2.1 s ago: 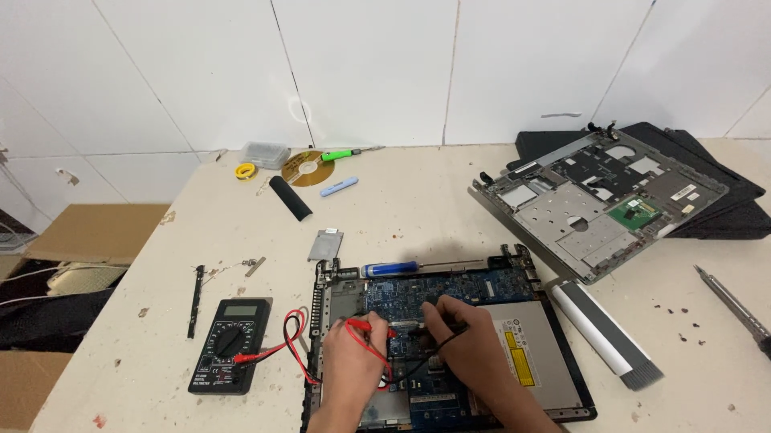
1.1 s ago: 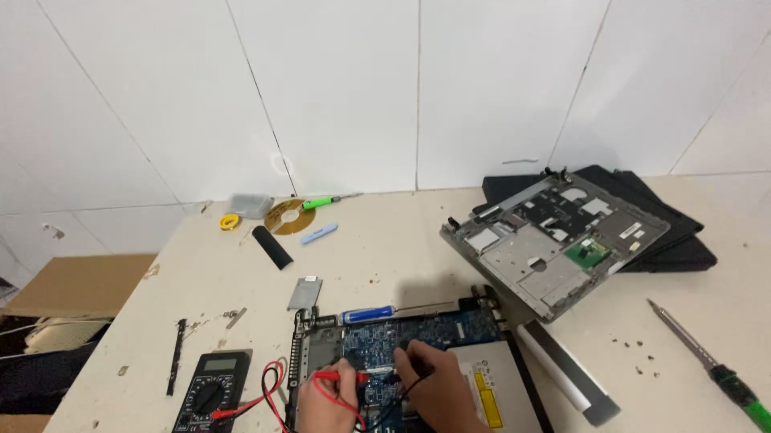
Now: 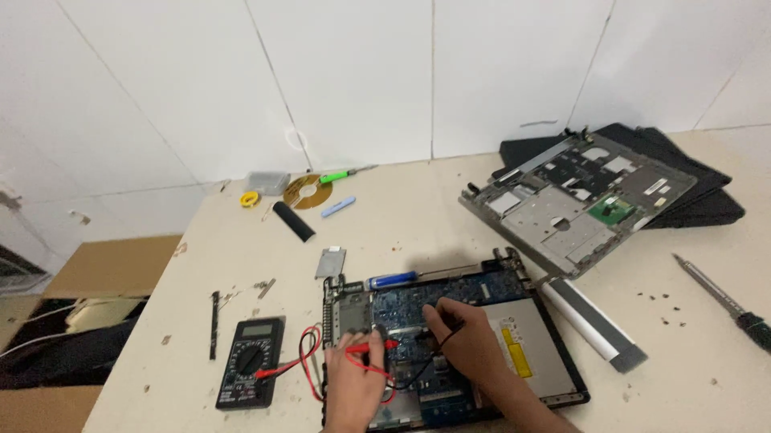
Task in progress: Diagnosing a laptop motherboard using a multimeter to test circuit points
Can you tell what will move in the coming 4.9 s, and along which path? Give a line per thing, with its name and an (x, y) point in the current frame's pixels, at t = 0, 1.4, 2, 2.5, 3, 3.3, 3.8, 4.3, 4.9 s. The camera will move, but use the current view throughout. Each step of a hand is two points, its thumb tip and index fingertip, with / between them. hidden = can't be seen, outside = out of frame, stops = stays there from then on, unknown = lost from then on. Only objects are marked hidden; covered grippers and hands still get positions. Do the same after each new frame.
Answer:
red multimeter probe: (369, 348) (368, 369) stops
black multimeter probe: (445, 322) (436, 339) stops
left hand: (377, 335)/(382, 356) (380, 357)/(379, 367) stops
right hand: (424, 308)/(443, 336) (412, 326)/(436, 349) (415, 326)/(433, 350) (415, 325)/(431, 349) (413, 326)/(428, 351) (414, 324)/(428, 348) (415, 327)/(427, 348) (414, 325)/(429, 349) (415, 324)/(433, 350)

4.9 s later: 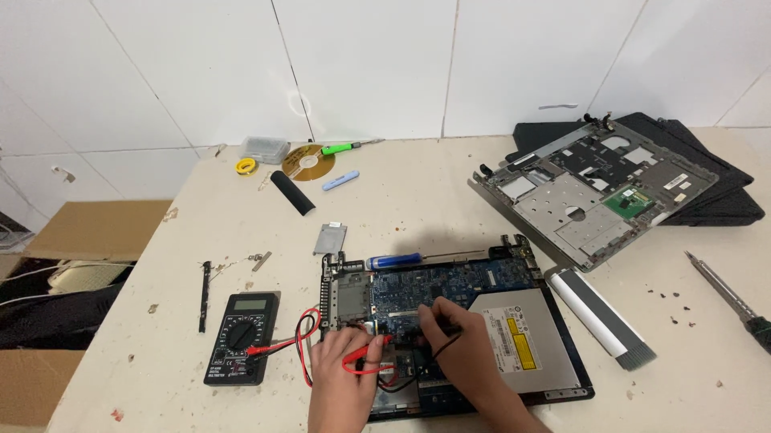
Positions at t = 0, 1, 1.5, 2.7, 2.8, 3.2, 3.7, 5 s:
right hand: (419, 309)/(437, 337) (420, 308)/(436, 338) (420, 310)/(436, 339) (421, 309)/(436, 336) (421, 309)/(435, 337) (420, 309)/(437, 336) (411, 314)/(429, 336) (406, 323)/(423, 343)

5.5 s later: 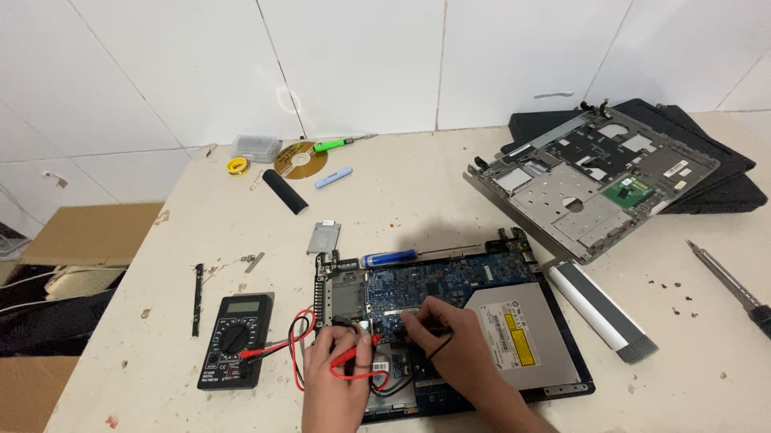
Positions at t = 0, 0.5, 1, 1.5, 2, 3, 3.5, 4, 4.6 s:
right hand: (402, 316)/(424, 339) (405, 315)/(423, 338) (408, 311)/(425, 337) (408, 311)/(425, 336) (406, 312)/(425, 335) (406, 312)/(418, 336) (403, 318)/(417, 338) (402, 318)/(417, 338) (397, 323)/(405, 327)

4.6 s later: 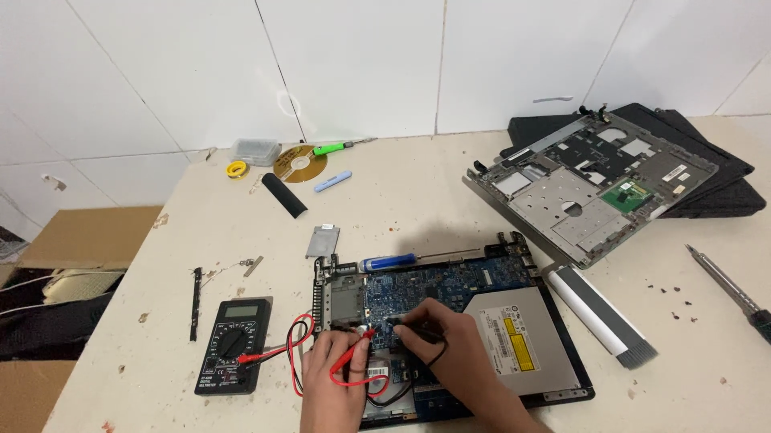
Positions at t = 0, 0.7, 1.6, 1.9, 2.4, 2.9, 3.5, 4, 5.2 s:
red multimeter probe: (349, 352) (349, 350) (350, 347) (351, 345) (348, 344) (347, 342) (348, 341) (342, 328) (355, 321)
black multimeter probe: (423, 333) (419, 333) (419, 331) (420, 331) (416, 329) (419, 330) (421, 330) (418, 315) (405, 301)
left hand: (362, 344)/(364, 345) (361, 343)/(361, 343) (362, 342)/(362, 337) (362, 339)/(363, 339) (360, 333)/(362, 337) (358, 330)/(359, 338) (359, 328)/(361, 337) (357, 313)/(352, 322) (370, 329)/(367, 324)
right hand: (396, 328)/(404, 332) (396, 334)/(398, 333) (396, 330)/(398, 333) (396, 327)/(397, 331) (396, 327)/(399, 329) (397, 329)/(403, 331) (402, 327)/(409, 331) (397, 314)/(403, 313) (400, 315)/(393, 312)

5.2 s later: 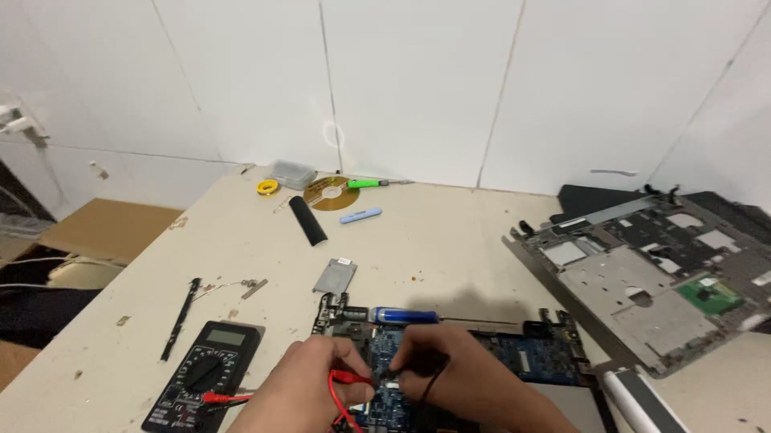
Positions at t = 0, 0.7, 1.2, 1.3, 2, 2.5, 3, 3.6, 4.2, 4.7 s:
black multimeter probe: (417, 366) (417, 347) (420, 357) stops
right hand: (408, 383)/(399, 377) (396, 343)/(408, 366) (391, 365)/(413, 365) (391, 363)/(418, 366) (385, 363)/(408, 370) (388, 355)/(401, 371) (390, 354)/(400, 369) stops

